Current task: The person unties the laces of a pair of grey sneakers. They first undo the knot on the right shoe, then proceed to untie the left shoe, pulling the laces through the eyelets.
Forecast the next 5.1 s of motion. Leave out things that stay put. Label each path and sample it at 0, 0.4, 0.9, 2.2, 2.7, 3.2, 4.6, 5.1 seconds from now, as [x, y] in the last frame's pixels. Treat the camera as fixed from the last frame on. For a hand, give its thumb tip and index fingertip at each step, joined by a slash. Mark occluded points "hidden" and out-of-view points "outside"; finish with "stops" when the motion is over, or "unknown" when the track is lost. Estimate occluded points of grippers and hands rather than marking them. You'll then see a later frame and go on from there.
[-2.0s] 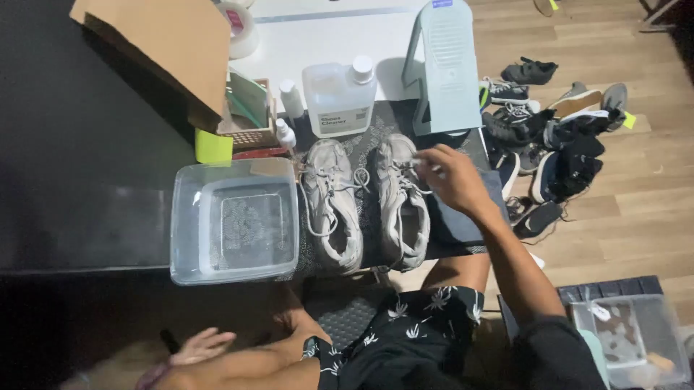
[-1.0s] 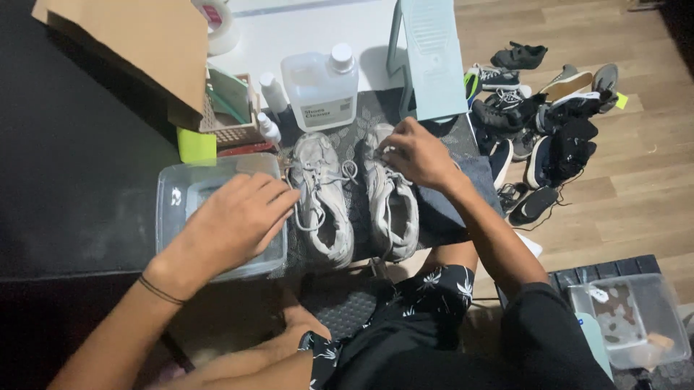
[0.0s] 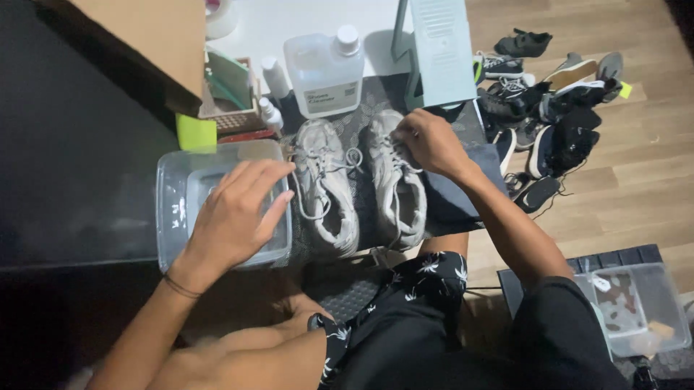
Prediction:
left hand: [288, 196]/[295, 167] [325, 224]/[339, 188] [363, 261]/[383, 230] [394, 180]/[394, 173] [398, 162]/[397, 156] [378, 142]/[377, 136] [378, 140]/[375, 141] [396, 155]/[398, 144]
right hand: [401, 136]/[398, 132] [408, 202]/[406, 163] [414, 196]/[413, 167] [414, 166]/[407, 166] [407, 169]/[408, 165] [406, 169]/[407, 166] stops

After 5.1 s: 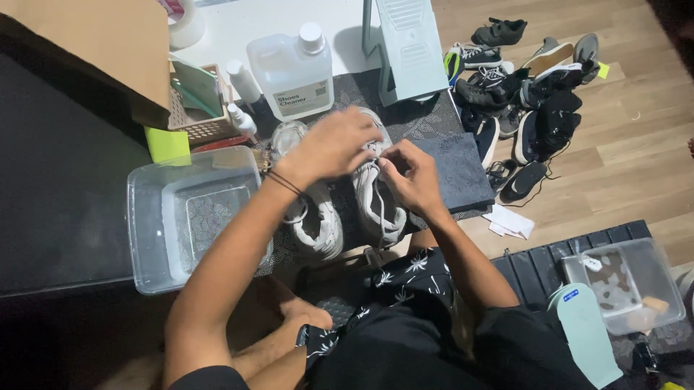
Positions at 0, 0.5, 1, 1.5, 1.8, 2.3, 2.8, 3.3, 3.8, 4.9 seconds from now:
left hand: [372, 150]/[374, 139] [372, 154]/[376, 147] [373, 181]/[369, 142] [359, 172]/[356, 147] [358, 172]/[357, 149] [361, 170]/[359, 159] [358, 171]/[357, 160] [359, 170]/[357, 161] stops
right hand: [381, 160]/[380, 160] [382, 161]/[381, 160] [391, 154]/[388, 155] [381, 162]/[375, 159] [372, 164]/[373, 157] [379, 156]/[380, 153] [398, 142]/[396, 144] [375, 162]/[373, 157] [409, 133]/[399, 109] [412, 144]/[419, 153]

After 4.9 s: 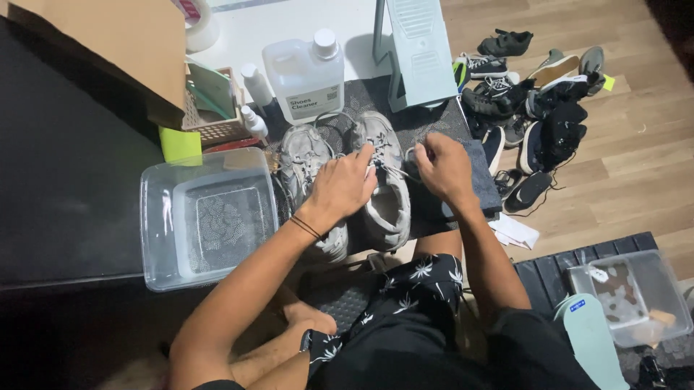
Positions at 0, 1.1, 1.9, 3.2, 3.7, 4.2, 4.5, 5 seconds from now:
grey shoelace: [388, 165] [390, 161] [368, 153] [362, 160] [378, 156] stops
left hand: [371, 171]/[366, 160] [383, 170]/[384, 156] [340, 118]/[343, 112] [340, 120]/[342, 112] [386, 170]/[372, 145] [372, 168]/[365, 159] stops
right hand: [418, 147]/[426, 157] [396, 176]/[395, 160] [396, 173]/[393, 161] [394, 173]/[401, 149] [398, 173]/[401, 149] [393, 174]/[387, 159] [381, 169]/[381, 160] [387, 165]/[380, 153]

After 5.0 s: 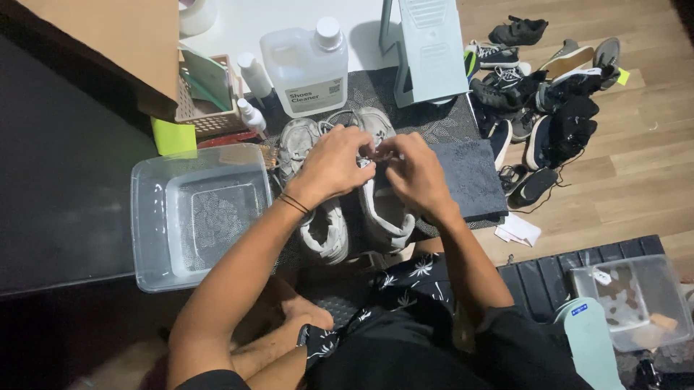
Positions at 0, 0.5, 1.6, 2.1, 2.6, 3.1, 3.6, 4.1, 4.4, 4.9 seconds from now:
grey shoelace: [374, 156] [385, 150] [379, 149] [386, 151] [390, 153] [386, 156] [388, 155] [389, 150] [372, 151] [384, 153]
left hand: [372, 165]/[367, 156] [369, 163]/[362, 161] [367, 163]/[362, 163] [367, 163]/[363, 151] [367, 166]/[383, 154] [381, 166]/[376, 157] [385, 162]/[386, 153] [386, 159]/[394, 128] [354, 123]/[355, 121] [384, 158]/[380, 152]
right hand: [389, 165]/[381, 152] [408, 141]/[408, 135] [394, 151]/[389, 149] [415, 146]/[411, 130] [407, 174]/[402, 150] [409, 171]/[402, 155] stops

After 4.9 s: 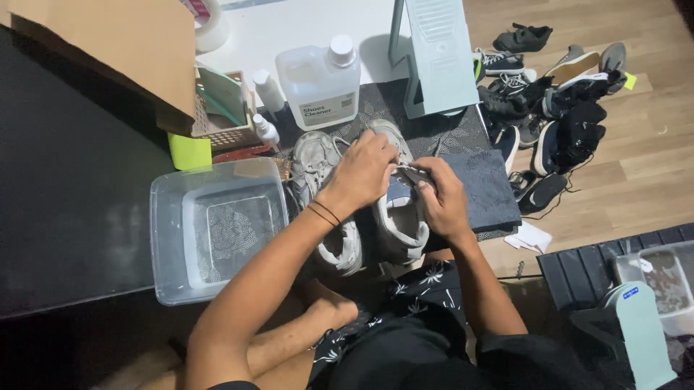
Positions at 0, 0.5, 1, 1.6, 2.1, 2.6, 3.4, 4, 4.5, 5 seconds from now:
grey shoelace: [395, 163] [394, 160] [392, 162] [384, 160] [385, 159] [387, 156] [379, 157] [382, 155] [385, 154] [380, 158]
left hand: [395, 167]/[391, 161] [394, 165]/[388, 159] [390, 158]/[396, 151] [375, 126]/[372, 115] [370, 175]/[366, 148] [382, 170]/[372, 159] [421, 210]/[401, 179] [392, 189]/[383, 162] [385, 190]/[380, 160] [380, 192]/[368, 159]
right hand: [421, 181]/[410, 164] [419, 181]/[409, 164] [419, 178]/[408, 161] [418, 177]/[409, 157] [424, 171]/[402, 179] [406, 178]/[398, 165] [396, 158]/[397, 156] [395, 161]/[400, 155] [397, 157]/[399, 138] [392, 164]/[392, 152]

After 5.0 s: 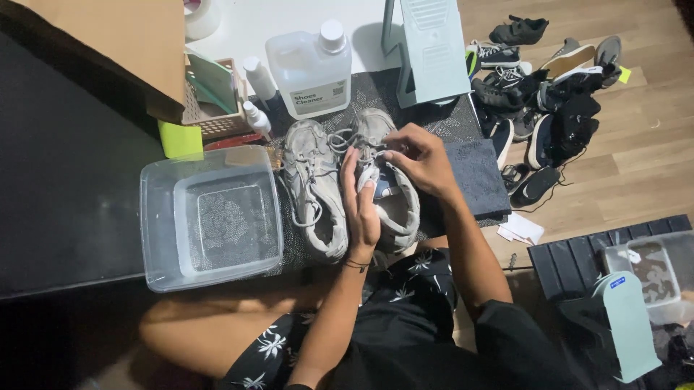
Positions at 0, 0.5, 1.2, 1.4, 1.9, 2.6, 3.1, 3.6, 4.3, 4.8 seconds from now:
grey shoelace: [371, 148] [379, 144] [390, 151] [389, 153] [394, 149] [407, 148] [403, 147] [378, 150] [374, 149] [381, 145]
right hand: [383, 155]/[383, 142] [401, 138]/[395, 121] [439, 143]/[435, 124] [427, 158]/[423, 159] [478, 141]/[471, 140] [521, 134]/[514, 125] [486, 136]/[479, 133] [387, 156]/[386, 149] [380, 159]/[380, 141] [405, 146]/[393, 131]

